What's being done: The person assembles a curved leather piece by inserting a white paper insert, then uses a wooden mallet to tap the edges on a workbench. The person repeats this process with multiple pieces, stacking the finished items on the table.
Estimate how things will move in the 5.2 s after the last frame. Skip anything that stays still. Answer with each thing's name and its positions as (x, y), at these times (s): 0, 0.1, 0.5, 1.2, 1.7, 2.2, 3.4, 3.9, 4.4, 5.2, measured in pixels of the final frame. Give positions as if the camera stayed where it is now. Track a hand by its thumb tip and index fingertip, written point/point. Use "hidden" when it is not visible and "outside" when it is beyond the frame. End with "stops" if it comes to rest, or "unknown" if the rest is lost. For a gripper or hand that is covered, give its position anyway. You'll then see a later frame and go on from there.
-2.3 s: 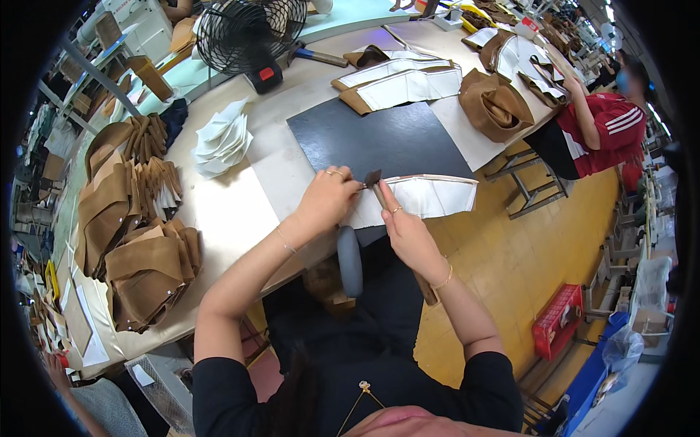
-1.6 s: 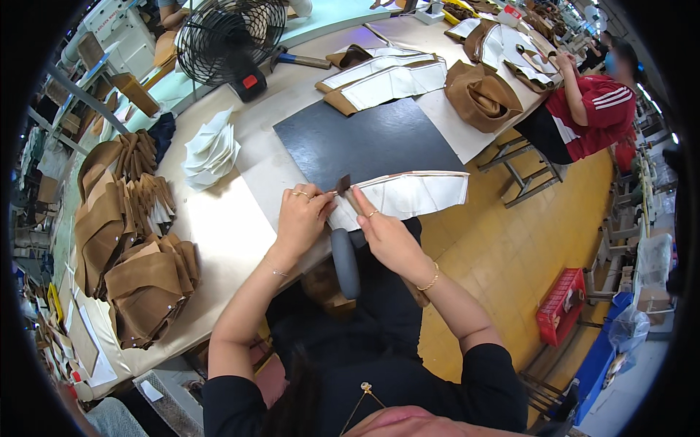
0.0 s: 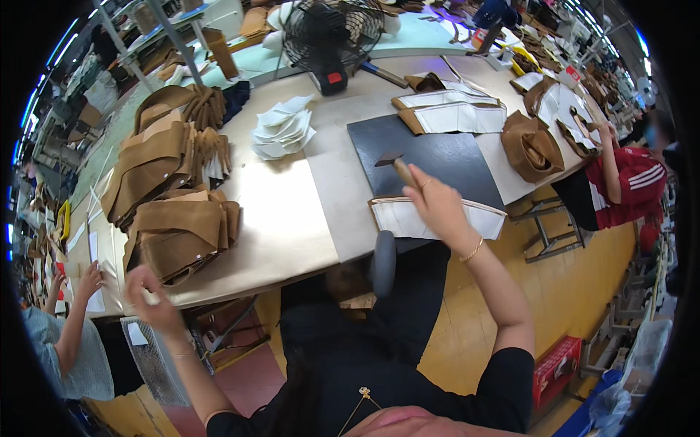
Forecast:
wooden-handled hammer: (413, 182) (407, 175) (433, 148) stops
curved brown leather piece with white lining: (432, 219) (432, 219) (432, 219) (432, 219) (432, 219) (432, 219) (408, 84) (400, 205) stops
white paper insert: (136, 333) (136, 333) (136, 333) (136, 341) (109, 333) (356, 268) (478, 251) (412, 249) (412, 253) (399, 248)
left hand: (151, 275)/(143, 268) (125, 291)/(114, 286) (125, 337)/(114, 343) (128, 335)/(129, 339) (109, 325)/(108, 314) (324, 226)/(363, 242) (394, 91)/(394, 73) (382, 218)/(404, 237) (405, 238)/(412, 242) (401, 245)/(402, 231)
right hand: (407, 190)/(412, 163) (404, 181)/(407, 158) (409, 154)/(403, 135) (449, 195)/(447, 186) (410, 217)/(406, 208) (363, 264)/(366, 249) (490, 245)/(490, 241) (421, 243)/(431, 235) (422, 245)/(429, 243) (439, 229)/(441, 227)

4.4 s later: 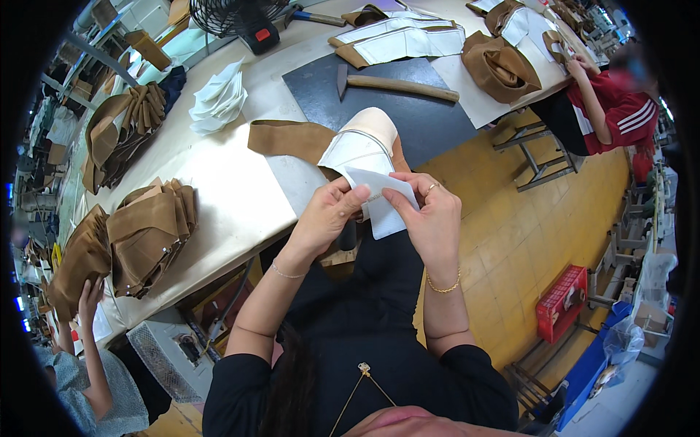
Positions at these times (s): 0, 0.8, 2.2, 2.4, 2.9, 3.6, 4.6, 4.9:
curved brown leather piece with white lining: (352, 147) (355, 148) (345, 155) (349, 152) (373, 195) (379, 187) (339, 179) (339, 190)
white paper insert: (384, 200) (368, 196) (358, 197) (354, 187) (351, 199) (367, 181) hidden hidden
left hand: (363, 184)/(376, 188) (362, 193)/(364, 177) (363, 193)/(362, 178) (365, 189)/(363, 169) (350, 215)/(343, 198) (354, 189)/(360, 162) (301, 227)/(314, 184) (309, 232)/(320, 191)
right hand: (387, 190)/(395, 186) (406, 169)/(410, 166) (373, 191)/(387, 185) (383, 184)/(403, 162) (357, 134)/(369, 143) (388, 147)/(406, 138) (374, 210)/(354, 190) (386, 214)/(360, 194)

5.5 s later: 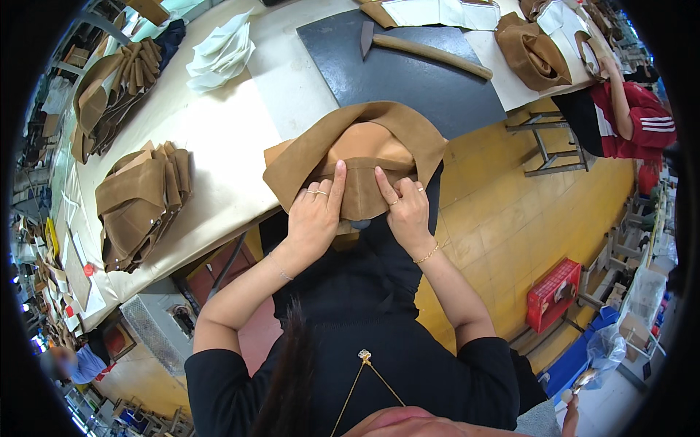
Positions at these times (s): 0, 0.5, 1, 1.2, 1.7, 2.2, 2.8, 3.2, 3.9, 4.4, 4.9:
wooden-handled hammer: (425, 51) (425, 51) (426, 59) (422, 72) (416, 148) (410, 182) (410, 212) (405, 229) (405, 272) (405, 248) (407, 191)
left hand: (333, 207)/(337, 160) (377, 217)/(335, 167) (379, 220)/(336, 170) (379, 219)/(336, 170) (379, 213)/(338, 167) unknown
right hand: (394, 192)/(374, 166) (390, 207)/(380, 170) (397, 49)/(401, 37) (424, 77)/(414, 56) (415, 169)/(396, 136) (420, 183)/(401, 152) (416, 208)/(391, 181) (414, 223)/(394, 200) (411, 249)/(397, 234) (408, 235)/(391, 217) (408, 170)/(387, 141)

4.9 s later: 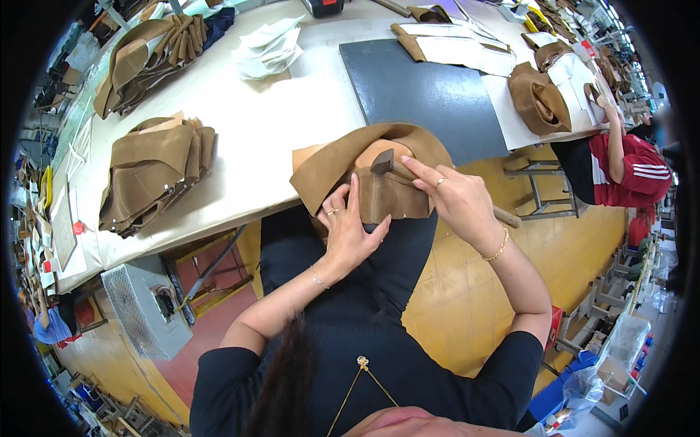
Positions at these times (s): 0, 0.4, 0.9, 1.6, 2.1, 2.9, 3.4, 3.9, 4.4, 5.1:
wooden-handled hammer: (432, 184) (452, 146) (432, 100) stops
curved brown leather piece with white lining: (374, 173) (373, 175) (372, 177) (345, 156) (273, 88) (115, 167) (154, 175) (151, 159) (158, 98) (149, 99)
stack of brown leather pieces: (156, 173) (156, 173) (156, 173) (156, 173) (156, 173) (156, 173) (156, 173) (161, 182) (163, 119) (158, 120)
left hand: (385, 221)/(353, 175) (380, 235)/(343, 184) (294, 194)/(313, 204) (227, 167)/(243, 161) (148, 153)/(168, 121) (63, 225)/(65, 216) (104, 226)/(123, 225) (112, 210)/(116, 205) (114, 140)/(123, 143) (268, 26)/(257, 22)
right hand: (420, 184)/(408, 154) (438, 134)/(438, 118) (461, 166)/(460, 170) (482, 162)/(465, 158) (464, 91)/(461, 95) (174, 140)/(180, 146) (203, 131)/(233, 127) (187, 137)/(210, 116) (198, 78)/(223, 65) (292, 313)/(303, 306)

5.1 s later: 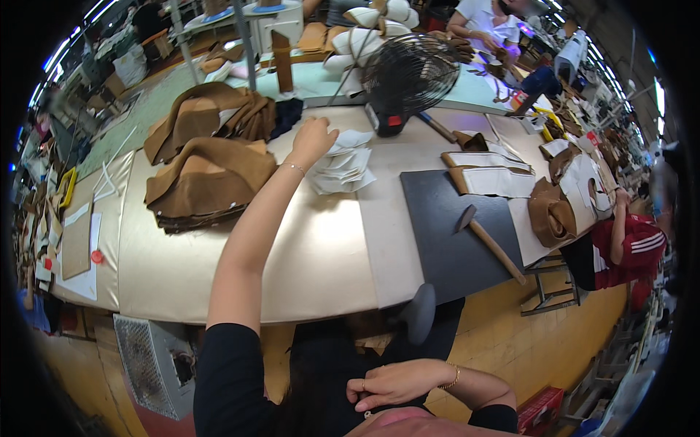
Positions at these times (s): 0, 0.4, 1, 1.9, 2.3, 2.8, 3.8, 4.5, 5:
wooden-handled hammer: (490, 241) (490, 241) (490, 241) (490, 241) (490, 241) (490, 241) (502, 247) (523, 235) (518, 171)
white paper insert: (345, 142) (351, 139) (255, 139) (133, 329) (134, 327) (148, 344) stops
curved brown leather piece with white lining: (492, 182) (492, 182) (492, 182) (492, 182) (492, 182) (492, 182) (565, 170) (469, 226) (447, 248)
curved brown leather piece with white lining: (487, 160) (487, 160) (487, 160) (487, 160) (487, 160) (487, 160) (522, 169) (505, 169) (485, 162)
left hand: (335, 133)/(324, 125) (343, 141)/(332, 133) (237, 124)/(237, 112) (133, 321)/(132, 327) (125, 314)/(120, 316) (220, 176)/(216, 152) (566, 136)/(566, 129) (425, 242)/(421, 226) (375, 257)/(379, 241)
right hand: (356, 407)/(357, 400) (368, 403)/(364, 395) (375, 421)/(363, 401) (365, 428)/(350, 403) (370, 427)/(353, 401) (386, 415)/(368, 390) (463, 241)/(478, 226) (498, 223)/(510, 214) (507, 164)/(511, 156)

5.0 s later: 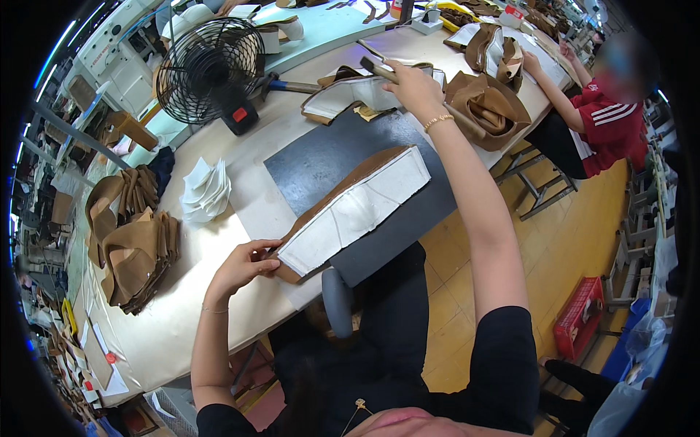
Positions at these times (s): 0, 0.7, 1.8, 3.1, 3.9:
wooden-handled hammer: (399, 83) (444, 167) (434, 176) (414, 185) (407, 195)
curved brown leather piece with white lining: (352, 213) (371, 205) (371, 207) (370, 210) (361, 214)
curved brown leather piece with white lining: (361, 94) (373, 86) stops
left hand: (277, 259)/(279, 239) (400, 157)/(398, 150) (390, 165)/(391, 161) (367, 194)/(370, 181) (365, 190)/(365, 183)
right hand: (388, 81)/(391, 70) (441, 168)/(438, 147) (426, 165)/(422, 143) (407, 184)/(403, 153) (401, 194)/(392, 165)

